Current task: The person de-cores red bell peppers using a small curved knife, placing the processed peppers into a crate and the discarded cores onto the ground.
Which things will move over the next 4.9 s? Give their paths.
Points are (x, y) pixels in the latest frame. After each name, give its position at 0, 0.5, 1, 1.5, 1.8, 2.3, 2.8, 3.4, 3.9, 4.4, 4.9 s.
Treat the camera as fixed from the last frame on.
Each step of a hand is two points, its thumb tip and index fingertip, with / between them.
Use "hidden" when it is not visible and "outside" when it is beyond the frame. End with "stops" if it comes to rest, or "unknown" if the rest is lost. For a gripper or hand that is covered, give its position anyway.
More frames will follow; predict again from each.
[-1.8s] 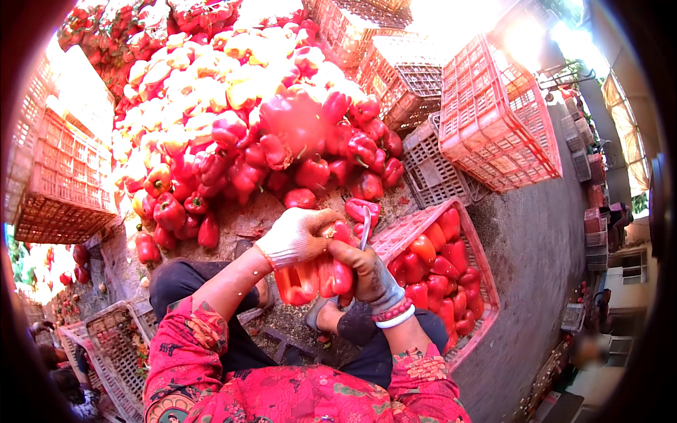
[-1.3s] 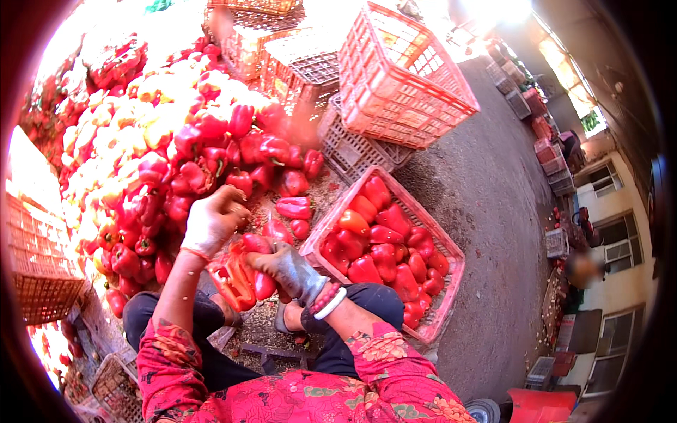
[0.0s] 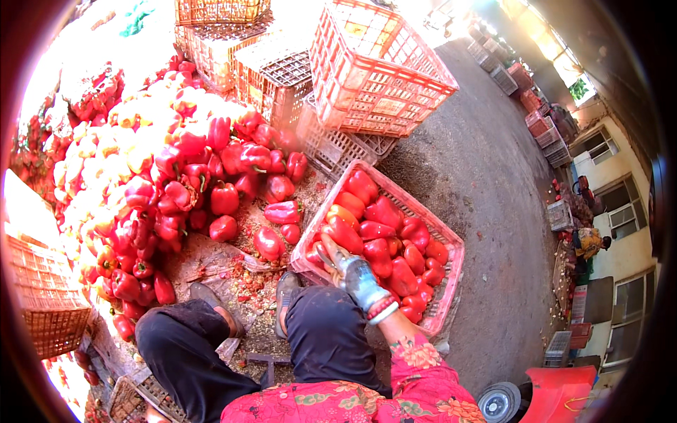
small curved knife: (324, 255) (318, 248) (331, 237) (319, 233) (393, 229) (367, 240) (314, 245) (281, 309) (286, 216) (278, 208) (267, 210)
red bell pepper: (268, 243) (268, 243) (268, 243) (268, 243) (268, 243) (267, 252) (275, 237) (234, 225) (256, 245) (237, 245) (247, 256)
left hand: (125, 386)/(120, 388) (105, 354)/(96, 352) (318, 245)/(315, 241) (312, 246)/(302, 248) (256, 250)/(245, 250) (268, 236)/(251, 237) (281, 247)/(263, 214) (222, 221)/(202, 194) (241, 232)/(239, 210) (185, 214)/(216, 204) (225, 262)/(228, 219)
right hand: (320, 266)/(328, 234) (312, 260)/(318, 236) (322, 234)/(341, 203) (315, 233)/(333, 207) (395, 195)/(385, 209) (373, 209)/(347, 203) (305, 249)/(315, 220) (273, 320)/(273, 299) (250, 248)/(249, 214) (246, 234)/(240, 216) (241, 239)/(241, 224)

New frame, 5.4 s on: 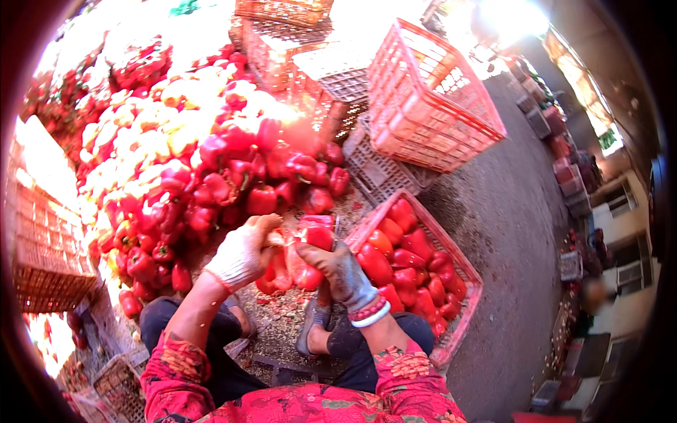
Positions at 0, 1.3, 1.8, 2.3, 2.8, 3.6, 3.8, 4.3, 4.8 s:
small curved knife: (335, 233) (412, 264) (406, 263) (407, 240) (425, 254) (391, 253) (374, 252) (378, 244) (339, 249)
red bell pepper: (297, 261) (425, 252) (429, 249) (426, 244) (420, 245) hidden hidden hidden hidden
large red bell pepper: (257, 229) (257, 229) (257, 229) (257, 229) (257, 229) (257, 229) (257, 229) (283, 248) (314, 251)
pale pepper core: (275, 238) (265, 230) (305, 240) (304, 256) hidden hidden hidden hidden hidden
left hand: (274, 246)/(276, 220) (273, 233)/(270, 227) (312, 246)/(306, 239) (313, 261)/(304, 253) (168, 211)/(174, 214) (142, 249)/(144, 260) (237, 224)/(226, 234) (290, 254)/(275, 239) (321, 254)/(302, 227)
right hand: (301, 250)/(300, 243) (414, 282)/(420, 253) (403, 269)/(415, 246) (410, 239)/(408, 232) (426, 250)/(434, 242) (430, 205)/(407, 197) (373, 237)/(353, 232) (380, 234)/(356, 226) (335, 261)/(352, 233)

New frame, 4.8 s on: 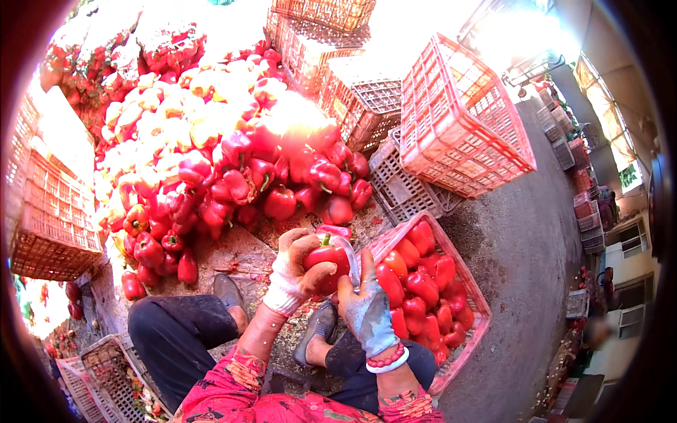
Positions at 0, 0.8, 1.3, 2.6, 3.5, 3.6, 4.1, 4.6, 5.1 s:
small curved knife: (352, 266) (323, 297) (363, 280) (355, 259) (486, 336) (484, 344) (430, 353) (475, 339) (352, 240)
large red bell pepper: (326, 265) (307, 226) (311, 297) (296, 286) (254, 221) (257, 225) (281, 249) (309, 240) (302, 228)
pale pepper core with stem: hidden hidden hidden (305, 258) (255, 194) (257, 196) (285, 223) (292, 222) (300, 221)
red pepper piece: hidden hidden hidden hidden (458, 332) (458, 338) (410, 355) (419, 363) hidden
left hand: (332, 270)/(316, 240) (284, 202)/(267, 190) (317, 277)/(316, 255) (292, 240)/(296, 230) (233, 176)/(247, 178) (237, 180)/(249, 181) (263, 200)/(278, 200) (280, 208)/(289, 200) (288, 233)/(276, 204)
right hand: (345, 279)/(367, 252) (328, 306)/(339, 279) (320, 305)/(330, 263) (327, 277)/(323, 250) (487, 313)/(467, 318) (485, 323)/(466, 329) (418, 353)/(425, 350) (465, 331)/(457, 320) (327, 234)/(323, 222)

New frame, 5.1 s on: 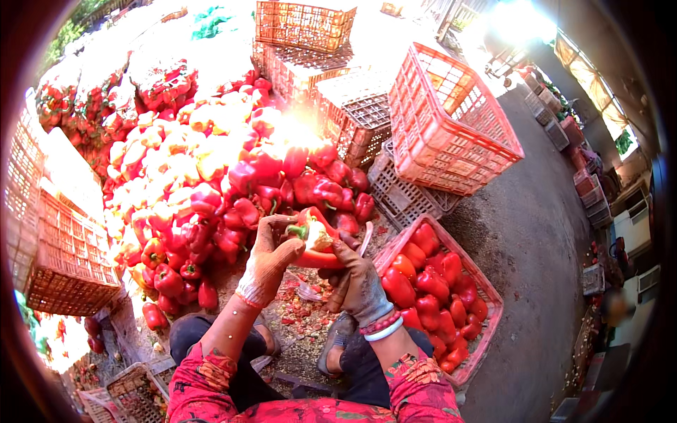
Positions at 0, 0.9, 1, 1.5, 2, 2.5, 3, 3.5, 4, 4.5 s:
small curved knife: (363, 246) (347, 243) (346, 244) hidden hidden hidden hidden hidden (377, 251) (378, 251)
large red bell pepper: (317, 241) (315, 247) (315, 249) (341, 234) (316, 247) (324, 242) (332, 239) (326, 242) (334, 243) (338, 242)
pale pepper core with stem: (315, 235) (292, 254) (293, 256) (271, 267) (277, 278) (283, 288) (289, 299) (290, 301) (285, 302) (292, 306)
left hand: (306, 245)/(293, 222) (305, 261)/(287, 240) (305, 263)/(285, 242) (284, 246)/(279, 243) (306, 288)/(308, 255) (304, 282)/(303, 241) (311, 282)/(304, 247) (311, 285)/(306, 250) (307, 284)/(312, 259) (315, 288)/(314, 283)
right hand: (340, 244)/(335, 234) (314, 249)/(314, 247) (312, 251)/(313, 248) (337, 234)/(340, 236) (311, 255)/(318, 246) (320, 248)/(326, 244) (338, 242)/(343, 240) (324, 247)/(334, 244) (334, 245)/(347, 243) (334, 249)/(344, 239)

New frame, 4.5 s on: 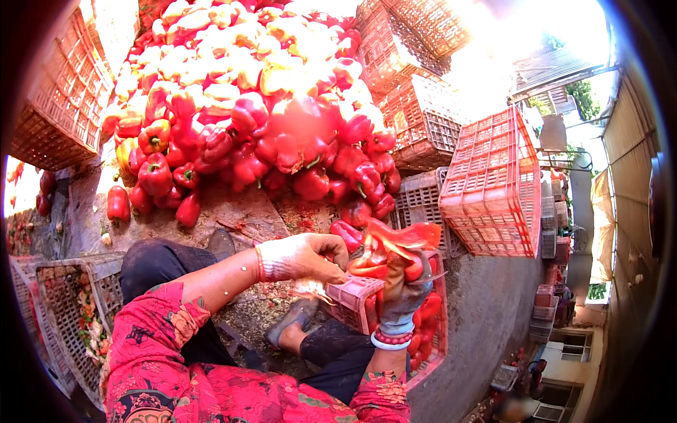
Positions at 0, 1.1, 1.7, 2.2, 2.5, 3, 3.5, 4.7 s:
small curved knife: (426, 279) (420, 285) (459, 294) (418, 346) (419, 339) (414, 337) (399, 332) (440, 381)
large red bell pepper: (391, 250) (364, 271) (429, 281) (425, 350) (425, 342) hidden hidden hidden
pale pepper core with stem: (308, 288) (288, 296) (322, 290) (353, 310) (365, 307) (368, 297) (365, 327) (152, 274)
left hand: (345, 282)/(343, 274) (331, 300)/(338, 301) (360, 289)/(364, 260) (378, 310)/(372, 285) (393, 290)/(385, 279) (377, 265)/(386, 279) (364, 344)/(375, 312) (204, 275)/(225, 274)
right hand: (388, 255)/(396, 249) (376, 274)/(390, 254) (443, 285)/(439, 281) (413, 351)/(427, 344) (416, 344)/(427, 336) (439, 340)/(452, 327) (378, 332)/(373, 312) (450, 366)/(443, 358)

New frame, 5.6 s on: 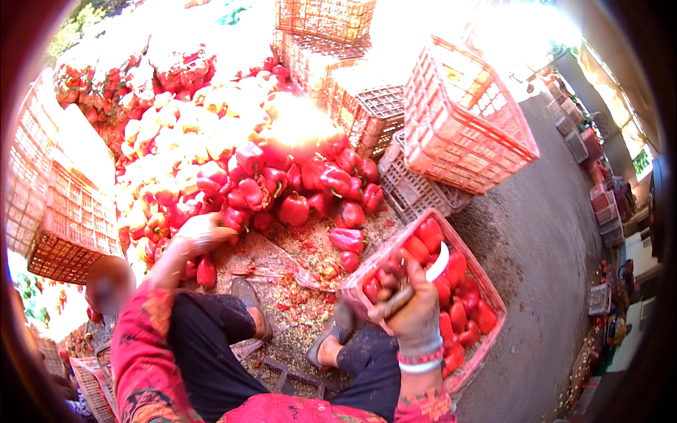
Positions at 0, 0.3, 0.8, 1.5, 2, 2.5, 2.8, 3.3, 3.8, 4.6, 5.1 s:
small curved knife: (422, 280) (419, 273) (413, 259) (371, 284) (379, 304) (346, 271) (376, 254) (332, 267) (372, 248) (485, 276) (516, 293)
red bell pepper with green stem: (294, 209) (292, 205) (319, 224) (357, 267) (306, 265) (312, 280) (306, 274) (300, 293) (324, 274) (456, 300) (482, 309)
pale pepper core with green stem: hidden hidden hidden hidden hidden hidden (334, 252) (307, 277) (308, 236) (309, 228) (337, 252)
left hand: (236, 235)/(228, 234) (302, 217)/(288, 200) (322, 239)/(313, 211) (365, 295)/(345, 243) (295, 268)/(271, 227) (313, 280)/(307, 248) (285, 240)/(315, 231) (309, 296)/(318, 265) (318, 248)/(309, 232) (312, 231)/(318, 226) (339, 257)/(346, 254)
right hand: (420, 262)/(398, 256) (423, 270)/(387, 260) (414, 260)/(385, 251) (360, 297)/(395, 260) (362, 319)/(375, 293) (314, 286)/(336, 239) (345, 268)/(330, 254) (313, 284)/(319, 254) (353, 255)/(331, 263) (463, 296)/(459, 260) (494, 302)/(481, 289)

